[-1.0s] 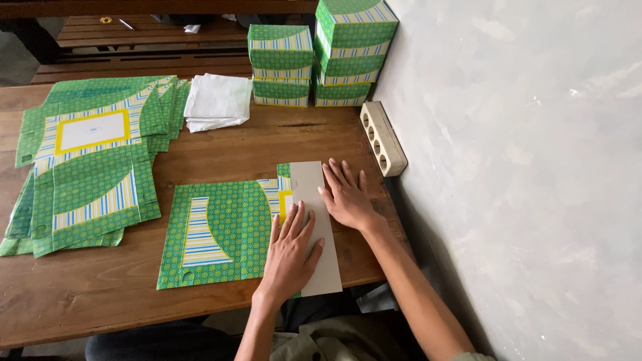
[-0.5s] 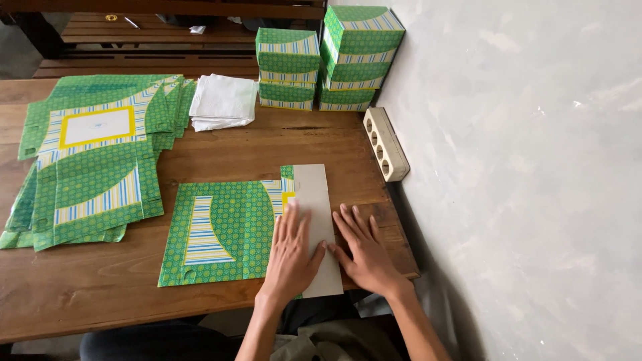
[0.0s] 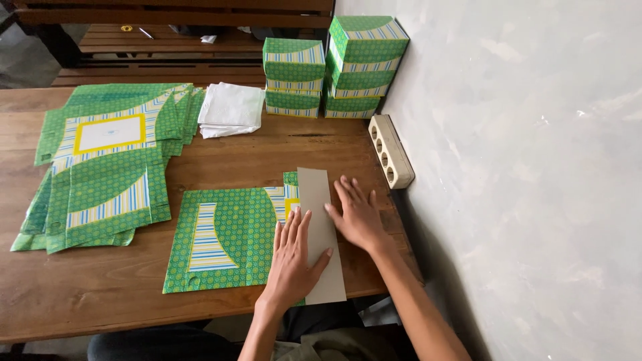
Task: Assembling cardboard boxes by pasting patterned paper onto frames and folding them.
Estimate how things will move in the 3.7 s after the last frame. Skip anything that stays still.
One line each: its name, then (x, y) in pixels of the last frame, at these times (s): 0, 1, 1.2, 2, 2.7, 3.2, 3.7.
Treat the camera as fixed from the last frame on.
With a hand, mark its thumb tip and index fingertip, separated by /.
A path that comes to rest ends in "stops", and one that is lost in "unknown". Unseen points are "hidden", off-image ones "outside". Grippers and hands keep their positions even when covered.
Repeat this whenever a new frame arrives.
green patterned cardboard box blank: (263, 239) (292, 238) (293, 248) (295, 226) (295, 223) (293, 199) (290, 201)
left hand: (330, 250)/(311, 212) (323, 304)/(331, 303) (268, 349)/(268, 341) (230, 189)/(242, 179) (244, 182)/(247, 170) (271, 160)/(227, 128) (342, 251)/(326, 215)
right hand: (326, 205)/(335, 180) (361, 223)/(365, 206) (342, 231)/(349, 203) (301, 270)/(304, 257) (353, 244)/(371, 261) (349, 245)/(360, 258) (354, 243)/(370, 259)

